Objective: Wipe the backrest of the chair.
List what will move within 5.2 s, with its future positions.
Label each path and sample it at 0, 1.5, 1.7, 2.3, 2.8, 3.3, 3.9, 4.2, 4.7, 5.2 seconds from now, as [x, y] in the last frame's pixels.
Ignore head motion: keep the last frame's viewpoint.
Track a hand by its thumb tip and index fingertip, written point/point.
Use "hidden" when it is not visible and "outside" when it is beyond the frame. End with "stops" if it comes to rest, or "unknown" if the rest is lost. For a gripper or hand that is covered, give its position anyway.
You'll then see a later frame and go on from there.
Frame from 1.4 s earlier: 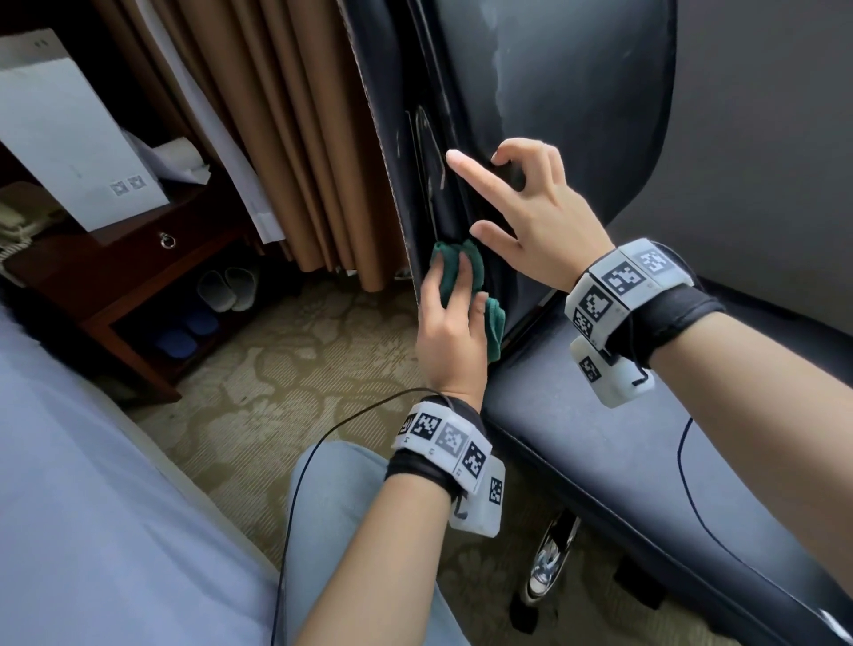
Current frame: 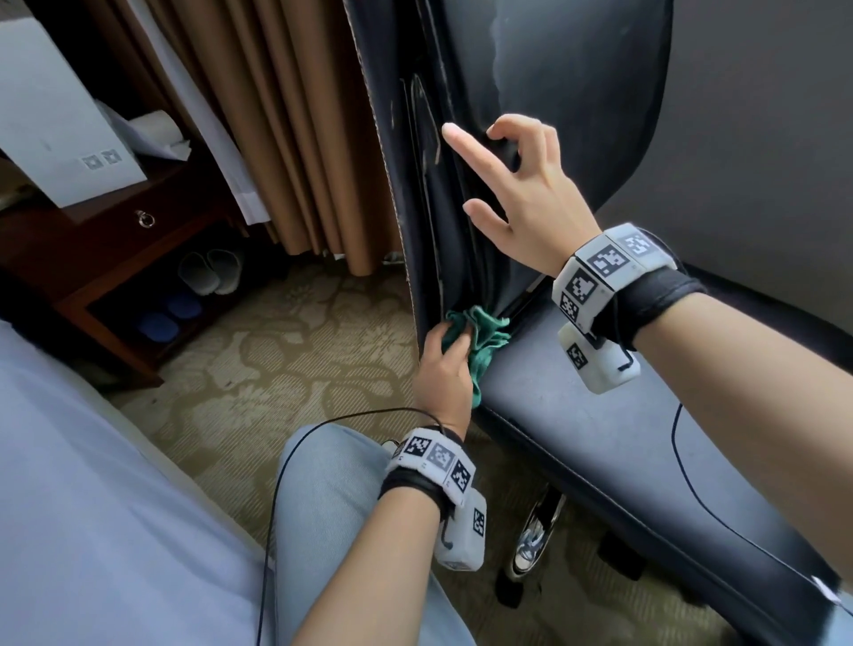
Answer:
green cleaning cloth: [480, 340] [456, 387] [457, 355] [464, 369] [475, 351] [473, 350] [462, 344] [437, 282] [441, 314] [433, 268]
left hand: [458, 343]/[462, 318] [448, 379]/[439, 361] [443, 349]/[434, 333] [447, 366]/[438, 353] [459, 351]/[449, 329] [468, 358]/[448, 327] [472, 363]/[445, 323] [482, 316]/[442, 266] [484, 349]/[446, 297] [475, 301]/[440, 249]
right hand: [472, 195]/[457, 125] [476, 190]/[461, 130] [475, 192]/[462, 132] [478, 203]/[466, 145] [481, 205]/[467, 145] [481, 209]/[467, 147] [481, 209]/[467, 147] [481, 210]/[465, 146] [479, 208]/[465, 146] [497, 207]/[465, 146]

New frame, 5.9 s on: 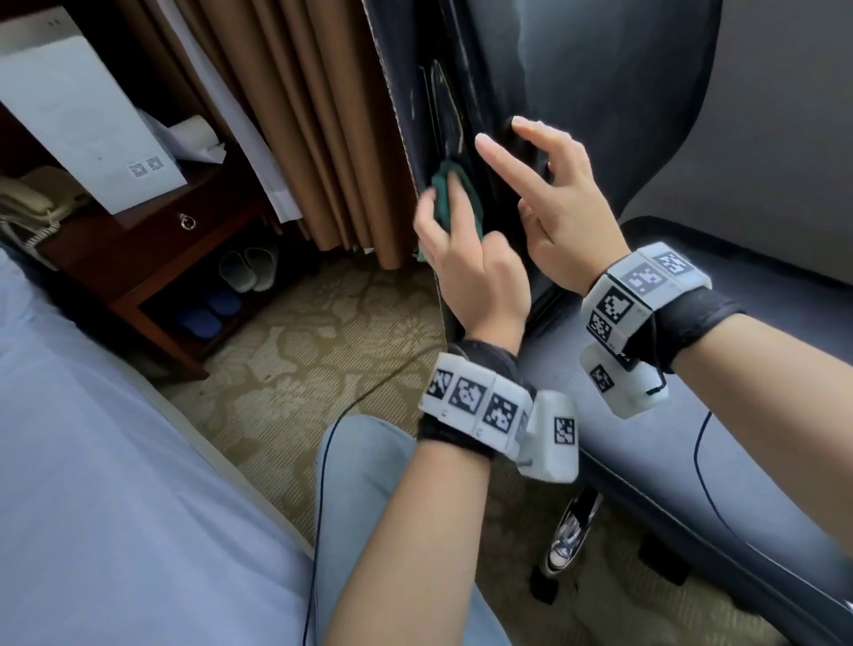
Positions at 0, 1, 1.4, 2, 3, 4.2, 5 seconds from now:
green cleaning cloth: [456, 197] [436, 99] [443, 118] [436, 125] [419, 142] [458, 179] [414, 219]
left hand: [491, 240]/[455, 178] [449, 162]/[421, 79] [452, 181]/[433, 107] [446, 201]/[441, 96] [402, 193]/[397, 100] [441, 194]/[456, 140] [386, 219]/[382, 164]
right hand: [541, 202]/[491, 140] [536, 207]/[489, 136] [531, 209]/[486, 137] [529, 211]/[489, 138] [527, 215]/[488, 137] [527, 212]/[490, 135] [441, 211]/[431, 151]

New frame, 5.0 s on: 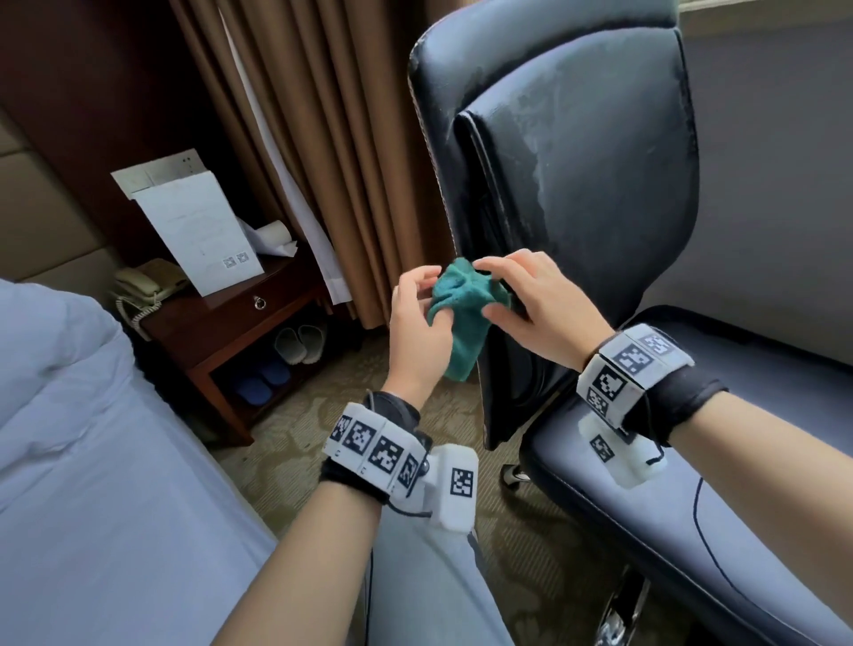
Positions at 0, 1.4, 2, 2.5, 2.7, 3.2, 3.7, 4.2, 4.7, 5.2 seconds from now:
green cleaning cloth: [465, 309] [466, 149] [498, 195] [484, 176] [479, 120] [496, 152] [463, 144] [509, 213] [476, 273] [496, 349]
left hand: [443, 308]/[444, 272] [414, 118]/[401, 77] [409, 103]/[438, 43] [393, 118]/[434, 45] [389, 126]/[435, 45] [388, 125]/[436, 45] [392, 130]/[434, 50] [390, 202]/[420, 117] [401, 269]/[420, 205] [477, 338]/[485, 323]
right hand: [485, 304]/[478, 264] [471, 138]/[474, 76] [518, 209]/[500, 187] [500, 199]/[483, 190] [500, 150]/[480, 112] [521, 170]/[495, 136] [493, 181]/[457, 157] [520, 231]/[499, 197] [485, 294]/[473, 269] [495, 354]/[491, 329]

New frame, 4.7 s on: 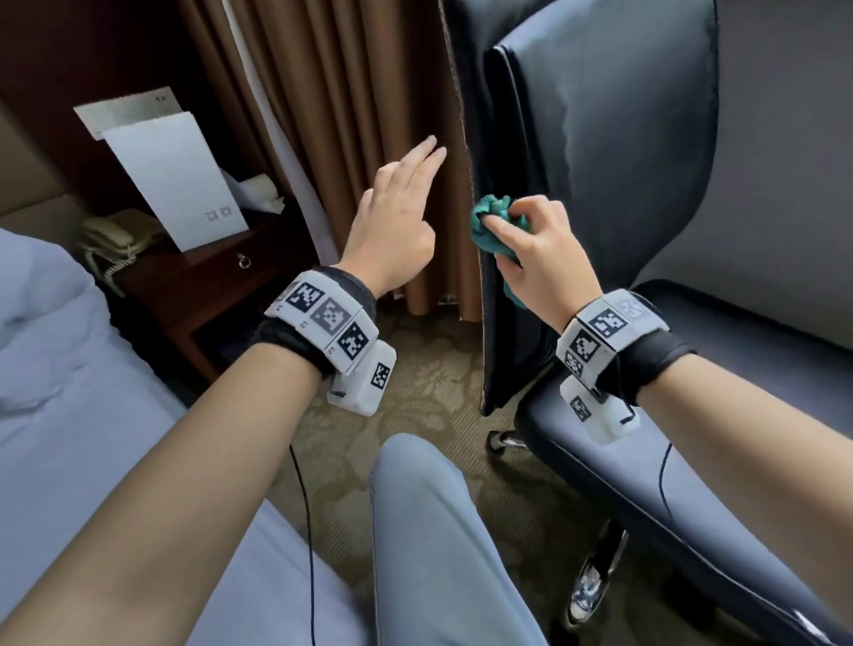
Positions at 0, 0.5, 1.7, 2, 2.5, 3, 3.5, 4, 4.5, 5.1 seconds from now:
green cleaning cloth: [494, 229] [516, 309] [499, 423] [473, 401] [482, 399] [485, 380] [484, 382] [483, 390] [478, 390] [485, 347]
left hand: [416, 220]/[440, 149] [501, 296]/[506, 281] [476, 415]/[480, 423] [482, 404]/[468, 396] [489, 395]/[471, 386] [490, 378]/[474, 366] [491, 375]/[475, 365] [486, 382]/[473, 372] [487, 376]/[477, 368] [495, 347]/[469, 326]
right hand: [502, 252]/[491, 225] [515, 314]/[513, 287] [500, 397]/[491, 394] [495, 394]/[493, 386] [536, 368]/[522, 354] [544, 361]/[528, 332] [550, 361]/[524, 333] [545, 342]/[541, 302] [548, 342]/[533, 304] [566, 340]/[538, 303]

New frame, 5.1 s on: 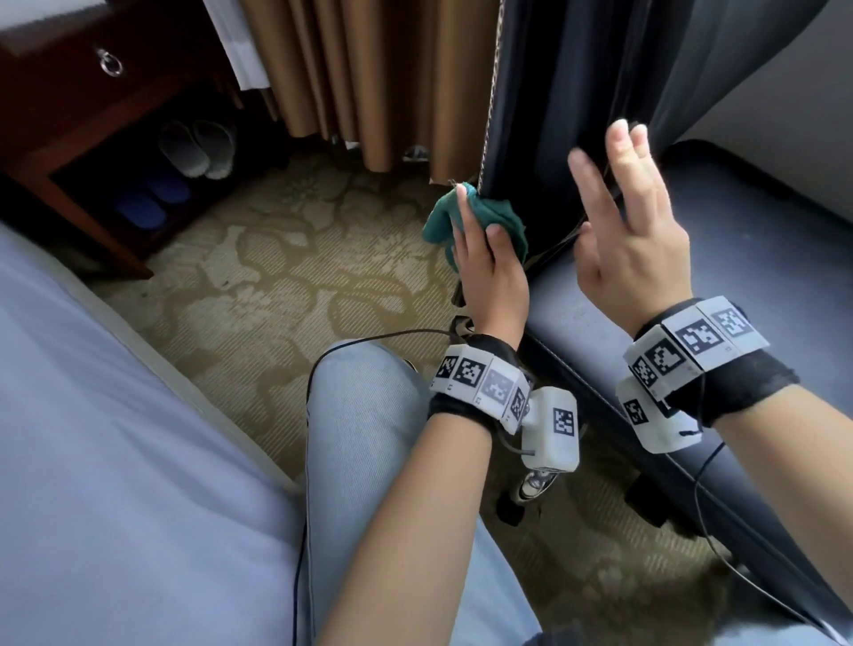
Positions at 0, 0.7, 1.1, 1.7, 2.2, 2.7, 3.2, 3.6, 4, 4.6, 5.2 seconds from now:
green cleaning cloth: [475, 222] [472, 153] [469, 235] [455, 277] [455, 286] [469, 265] [468, 108] [489, 56] outside outside [476, 139]
left hand: [490, 223]/[453, 188] [488, 154]/[457, 115] [479, 229]/[457, 199] [457, 262]/[461, 260] [459, 270]/[455, 267] [473, 250]/[452, 238] [495, 113]/[458, 63] [513, 64]/outside outside outside [507, 148]/[460, 75]
right hand: [605, 219]/[582, 150] [625, 221]/[610, 133] [621, 219]/[608, 130] [615, 216]/[600, 138] [611, 214]/[599, 138] [613, 216]/[599, 135] [618, 202]/[610, 115] [630, 59]/outside [632, 59]/outside [637, 66]/outside [632, 76]/outside

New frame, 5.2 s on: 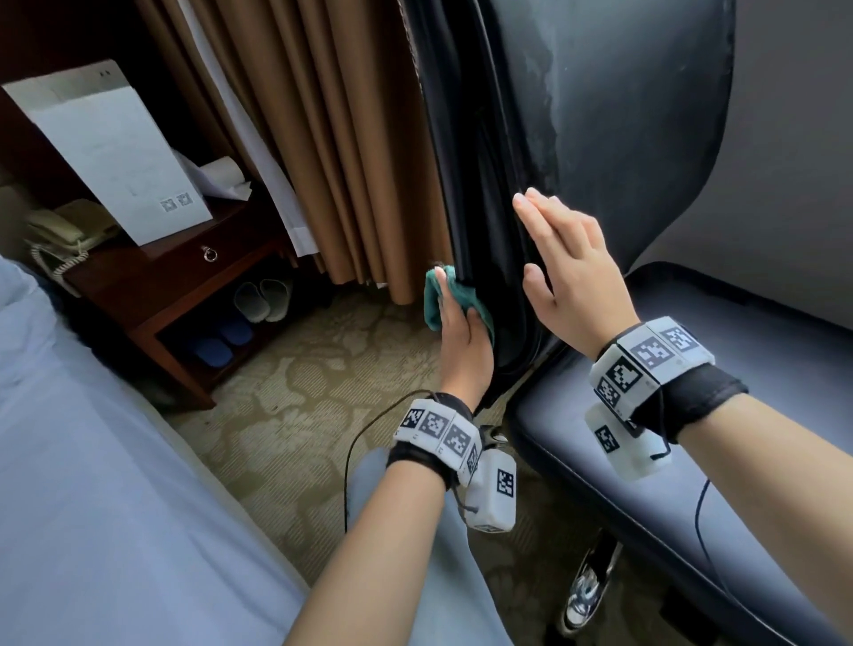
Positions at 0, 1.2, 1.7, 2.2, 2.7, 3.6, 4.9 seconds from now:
green cleaning cloth: [453, 298] [433, 165] [450, 234] [428, 125] [432, 147] [399, 35] outside
left hand: [475, 301]/[437, 263] [446, 158]/[404, 121] [470, 230]/[423, 196] [446, 113]/[397, 75] [460, 140]/[400, 95] [425, 20]/outside outside
right hand: [538, 262]/[524, 198] [541, 261]/[521, 197] [555, 261]/[520, 196] [543, 260]/[519, 195] [539, 262]/[518, 199] [505, 132]/[505, 27] [504, 135]/[498, 52]

